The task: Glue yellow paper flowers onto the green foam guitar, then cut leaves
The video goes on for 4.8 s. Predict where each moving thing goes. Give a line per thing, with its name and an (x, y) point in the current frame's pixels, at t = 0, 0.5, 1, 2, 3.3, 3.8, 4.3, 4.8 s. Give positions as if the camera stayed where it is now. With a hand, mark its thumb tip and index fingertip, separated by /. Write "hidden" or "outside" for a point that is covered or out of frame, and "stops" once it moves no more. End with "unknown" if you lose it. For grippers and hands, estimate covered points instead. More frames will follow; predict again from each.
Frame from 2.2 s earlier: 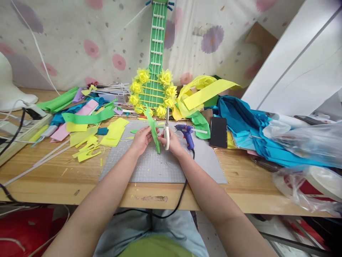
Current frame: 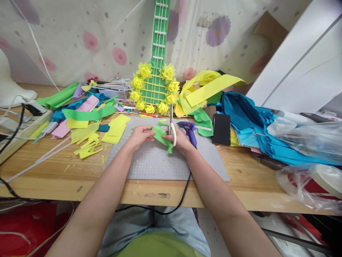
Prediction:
white-handled scissors: (172, 126) (169, 127) (174, 125) (173, 124) (155, 133) (153, 135) (155, 134) (163, 133)
green crepe paper piece: (162, 136) (158, 139) (139, 113) (163, 128) (138, 125) (137, 125) (138, 124) (137, 120)
left hand: (157, 132)/(155, 129) (153, 136)/(151, 133) (141, 122)/(140, 120) (162, 139)/(160, 134) (148, 121)/(150, 123) (146, 121)/(147, 124) (146, 120)/(147, 123) (149, 123)/(145, 122)
right hand: (163, 137)/(167, 132) (163, 139)/(166, 133) (161, 130)/(166, 129) (165, 134)/(166, 128) (154, 137)/(160, 136) (153, 139)/(159, 137) (154, 138)/(160, 137) (160, 137)/(164, 138)

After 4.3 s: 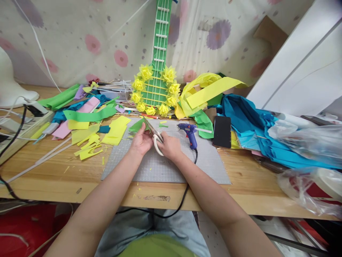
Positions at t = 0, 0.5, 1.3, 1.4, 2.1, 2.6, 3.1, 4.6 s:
white-handled scissors: (156, 136) (164, 135) (163, 138) (164, 138) (168, 138) (169, 139) (170, 139) (178, 125)
green crepe paper piece: (139, 126) (138, 122) (142, 122) (143, 122) (145, 120) (148, 123) (149, 123) (155, 126)
left hand: (146, 121)/(148, 125) (149, 124)/(146, 124) (154, 128)/(152, 127) (153, 128)/(152, 127) (153, 132)/(151, 131) (156, 136)/(154, 134) (157, 136)/(155, 135) (161, 140)/(163, 131)
right hand: (154, 139)/(160, 139) (160, 138)/(164, 140) (159, 140)/(166, 144) (159, 141)/(167, 144) (164, 142)/(172, 145) (164, 144)/(174, 146) (167, 144)/(174, 146) (164, 130)/(172, 128)

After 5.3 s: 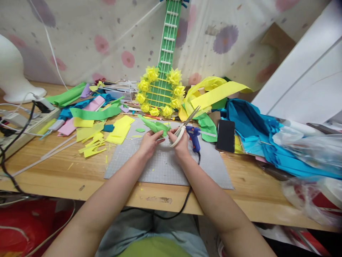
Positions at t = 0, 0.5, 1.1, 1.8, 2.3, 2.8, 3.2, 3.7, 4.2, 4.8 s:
white-handled scissors: (183, 127) (166, 137) (167, 138) (167, 137) (167, 137) (171, 138) (174, 140) (173, 141) (175, 141) (171, 133)
green crepe paper piece: (156, 126) (136, 119) (145, 121) (146, 122) (146, 122) (148, 121) (150, 122) (151, 123) (152, 125) (162, 118)
left hand: (164, 131)/(162, 130) (146, 121)/(141, 121) (154, 124)/(149, 124) (154, 125)/(150, 125) (155, 125)/(150, 125) (155, 126)/(152, 124) (156, 129)/(153, 126) (158, 133)/(157, 129) (158, 134)/(158, 131) (160, 134)/(155, 133)
right hand: (168, 130)/(175, 130) (162, 144)/(168, 143) stops

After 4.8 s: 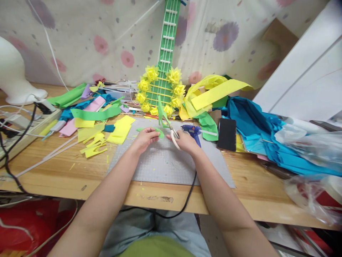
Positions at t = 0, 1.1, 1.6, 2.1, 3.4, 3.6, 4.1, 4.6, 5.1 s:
white-handled scissors: (172, 133) (174, 139) (164, 136) (164, 136) (167, 137) (170, 130) (171, 128) (172, 128) (167, 138)
green crepe paper piece: (162, 117) (162, 126) stops
small green paper leaf: hidden (151, 125) (151, 124) (152, 126) (151, 125) (153, 125) (159, 133) (162, 135) (152, 125)
left hand: (161, 133)/(156, 133) (153, 125)/(147, 127) (151, 125)/(149, 126) (154, 126)/(152, 126) (153, 126)/(148, 128) (155, 127)/(150, 128) (164, 138)/(161, 132) (165, 132)/(161, 135) (154, 124)/(152, 126)
right hand: (166, 135)/(174, 138) (175, 144)/(183, 145) (160, 140)/(166, 137) (161, 139)/(167, 138) (165, 140)/(172, 140) (165, 133)/(169, 138) (163, 135)/(167, 134) (165, 132)/(170, 131) (165, 142)/(169, 139)

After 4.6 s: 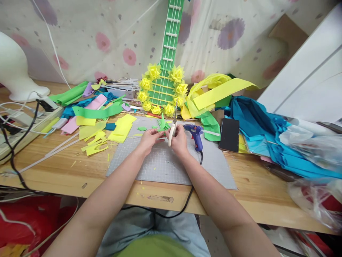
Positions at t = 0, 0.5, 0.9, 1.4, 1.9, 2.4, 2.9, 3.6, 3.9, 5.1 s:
white-handled scissors: (174, 127) (168, 137) (168, 136) (168, 136) (170, 137) (170, 132) (170, 132) (168, 132) (169, 132) (179, 128)
small green paper leaf: (164, 134) (153, 124) (154, 125) (155, 125) (152, 127) (136, 121) (138, 124) hidden hidden hidden
left hand: (166, 132)/(162, 134) (155, 123)/(153, 125) (158, 124)/(155, 125) (157, 125)/(154, 126) (154, 127)/(151, 127) (138, 119)/(134, 120) (142, 126)/(139, 123) (143, 129)/(139, 128) (143, 128)/(137, 124) (162, 128)/(160, 129)
right hand: (166, 131)/(171, 130) (166, 141)/(170, 139) (165, 140)/(169, 139) (166, 140)/(171, 140) (167, 141)/(174, 142) (166, 135)/(172, 136) (166, 134)/(172, 136) (165, 135)/(172, 135) (166, 134)/(173, 135) (172, 130)/(175, 129)

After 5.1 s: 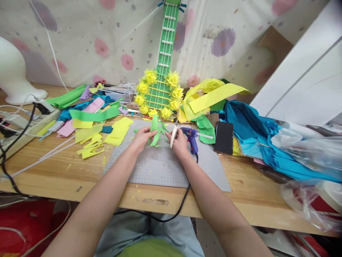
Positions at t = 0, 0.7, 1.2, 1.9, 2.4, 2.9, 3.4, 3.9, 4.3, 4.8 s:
white-handled scissors: (175, 131) (168, 124) (168, 132) (171, 132) (174, 130) (167, 132) (167, 133) (157, 140) (157, 140) (163, 137)
green crepe paper piece: (155, 130) (152, 131) (155, 131) (158, 134) (160, 132) (157, 135) (147, 127) (146, 122) (147, 123) (150, 125)
left hand: (158, 131)/(156, 132) (154, 131)/(152, 131) (154, 132)/(153, 131) (158, 134)/(155, 135) (158, 136)/(156, 135) (159, 137)/(159, 133) (151, 128)/(150, 129) (145, 126)/(145, 127) (148, 127)/(148, 129) (152, 128)/(150, 130)
right hand: (168, 133)/(171, 132) (166, 132)/(171, 128) (163, 134)/(168, 136) (164, 139)/(169, 135) (164, 138)/(171, 134) (160, 143)/(165, 138) (162, 138)/(169, 137) (153, 146)/(162, 143) (153, 147)/(161, 144) (159, 139)/(165, 142)

